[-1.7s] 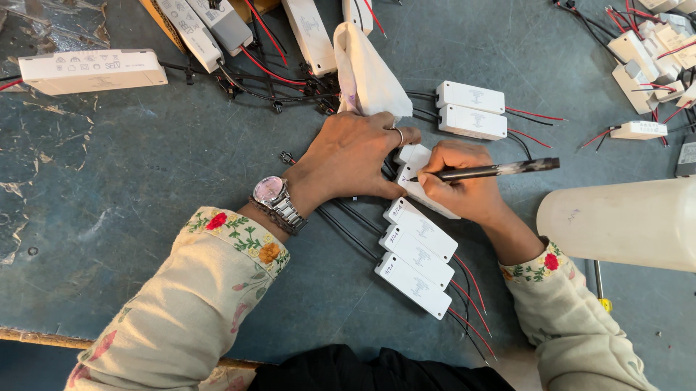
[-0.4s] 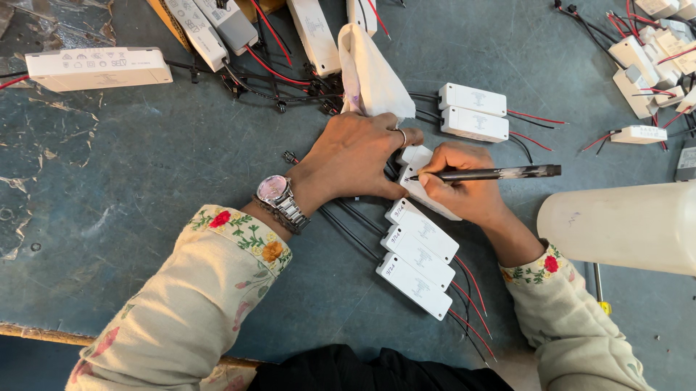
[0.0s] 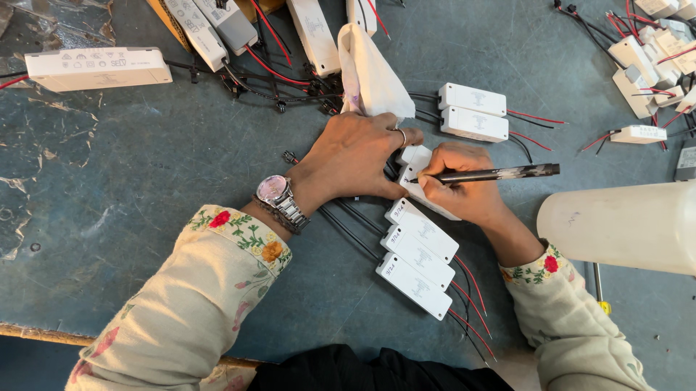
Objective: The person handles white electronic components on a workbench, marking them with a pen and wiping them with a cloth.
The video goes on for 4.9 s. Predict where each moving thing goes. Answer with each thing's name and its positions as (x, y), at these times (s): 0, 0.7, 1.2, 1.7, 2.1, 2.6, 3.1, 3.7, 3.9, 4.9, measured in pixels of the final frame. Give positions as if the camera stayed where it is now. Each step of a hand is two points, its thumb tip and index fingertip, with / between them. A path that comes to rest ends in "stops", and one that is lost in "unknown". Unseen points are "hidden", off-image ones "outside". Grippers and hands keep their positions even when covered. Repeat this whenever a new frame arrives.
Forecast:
black marker pen: (484, 175) (482, 176) (486, 170) (485, 176) (488, 175) (487, 176) (487, 176) (493, 171) (503, 147) (482, 147)
right hand: (424, 179)/(436, 178) (419, 179)/(432, 177) (426, 174)/(436, 174) (423, 180)/(432, 178) (425, 178)/(434, 177) (426, 176)/(436, 175) (425, 176)/(439, 176) (431, 171)/(443, 172) (440, 154)/(444, 155) (423, 156)/(430, 157)

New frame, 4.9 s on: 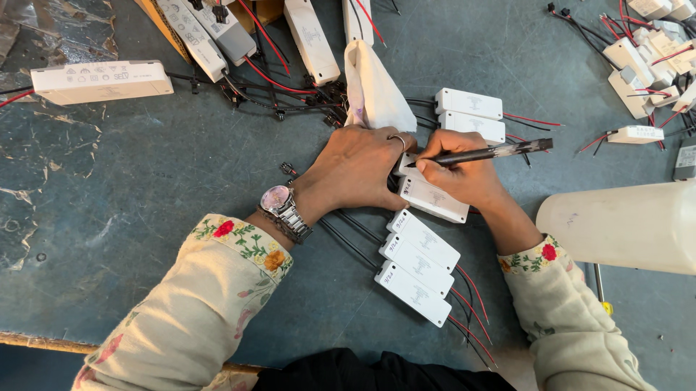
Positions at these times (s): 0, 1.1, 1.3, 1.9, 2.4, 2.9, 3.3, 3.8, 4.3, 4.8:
black marker pen: (480, 154) (483, 153) (483, 151) (482, 152) (497, 141) (494, 134) (571, 153) (448, 206) (551, 189) (486, 174)
white cloth: (375, 91) (377, 90) (377, 90) (377, 90) (377, 90) (358, 70) (330, 54) (324, 86) (334, 87) (334, 87)
white LED driver with wires: (434, 200) (435, 200) (435, 200) (435, 200) (435, 199) (406, 177) (379, 143) (390, 139) stops
white LED driver with wires: (432, 176) (434, 176) (434, 176) (433, 177) (433, 175) (403, 149) (372, 113) (382, 114) stops
white LED driver with wires: (472, 127) (472, 127) (472, 127) (472, 127) (472, 127) (474, 125) (548, 121) (423, 205) stops
white LED driver with wires: (470, 104) (470, 104) (470, 104) (470, 104) (470, 104) (475, 103) (566, 80) (426, 176) stops
left hand: (401, 205)/(408, 142) (403, 205)/(410, 143) (403, 205)/(410, 143) (402, 205)/(409, 143) (403, 203)/(408, 149) (371, 182)/(375, 124) (347, 143)/(342, 91) (396, 173)/(408, 141) (400, 219)/(408, 156) (394, 213)/(399, 156)
right hand: (422, 164)/(429, 164) (423, 162)/(434, 164) (423, 161)/(433, 164) (423, 157)/(434, 161) (439, 145)/(442, 149) (467, 145)/(485, 110) (519, 125)/(571, 111) (415, 218)/(438, 184) (536, 172)/(488, 152) (436, 173)/(423, 163)

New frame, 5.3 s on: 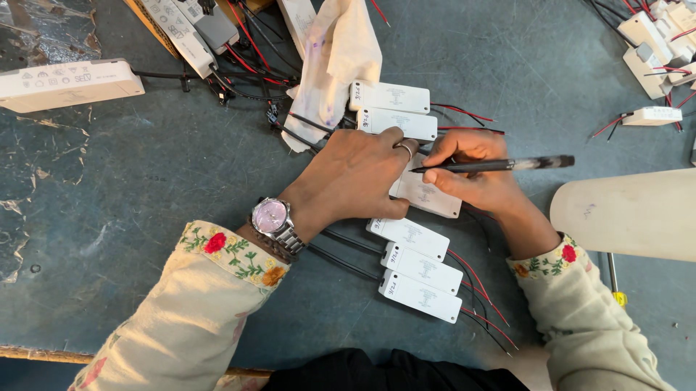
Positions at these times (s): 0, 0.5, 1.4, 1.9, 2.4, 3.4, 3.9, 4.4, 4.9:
black marker pen: (495, 165) (478, 184) (470, 185) (470, 185) (474, 184) (475, 182) (505, 158) (487, 170) (484, 171)
white LED driver with wires: (430, 172) (424, 174) (423, 175) (423, 175) (423, 175) (422, 173) (434, 180) (429, 186) (429, 187)
left hand: (398, 202)/(404, 148) (387, 205)/(411, 152) (387, 202)/(410, 154) (388, 202)/(410, 153) (388, 202)/(412, 153) (384, 203)/(409, 153) (386, 204)/(410, 153) (384, 212)/(400, 160) (386, 212)/(405, 158)
right hand: (427, 175)/(433, 167) (412, 192)/(419, 183) (407, 195)/(415, 188) (405, 195)/(416, 187) (409, 195)/(418, 188) (412, 186)/(417, 182) (438, 160)/(441, 158) (423, 172)/(428, 170) (421, 175)/(426, 173)

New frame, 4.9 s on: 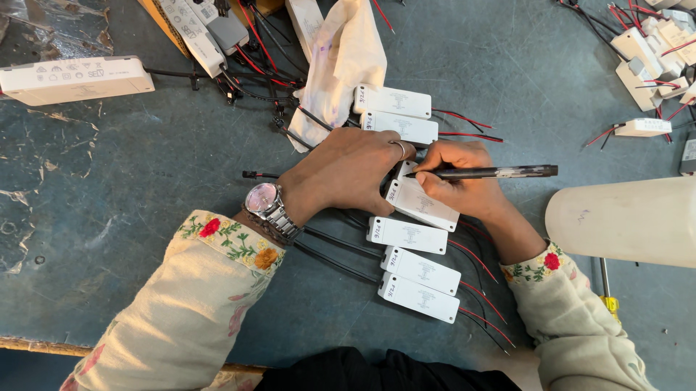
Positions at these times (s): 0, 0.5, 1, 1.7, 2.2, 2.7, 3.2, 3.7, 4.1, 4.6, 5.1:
black marker pen: (482, 173) (480, 171) (482, 169) (485, 167) (485, 165) (486, 162) (516, 176) (574, 273) (682, 374) (680, 378) (641, 385)
white LED driver with wires: (428, 187) (429, 187) (429, 187) (430, 187) (430, 187) (429, 184) (442, 191) (506, 247) stops
left hand: (388, 209)/(406, 158) (388, 211)/(404, 158) (389, 210)/(404, 159) (387, 209)/(403, 161) (387, 210)/(404, 158) (387, 208)/(406, 155) (407, 200)/(425, 141) (489, 205)/(465, 226) (500, 296)/(528, 265) (596, 330)/(602, 285) outside/(626, 324)
right hand: (422, 176)/(426, 174) (420, 176)/(424, 176) (424, 175)/(427, 176) (426, 172)/(429, 174) (425, 168)/(432, 171) (426, 166)/(431, 168) (466, 159)/(475, 147) (557, 272)/(553, 256) (662, 375)/(666, 356) outside/(657, 354) outside/(605, 371)

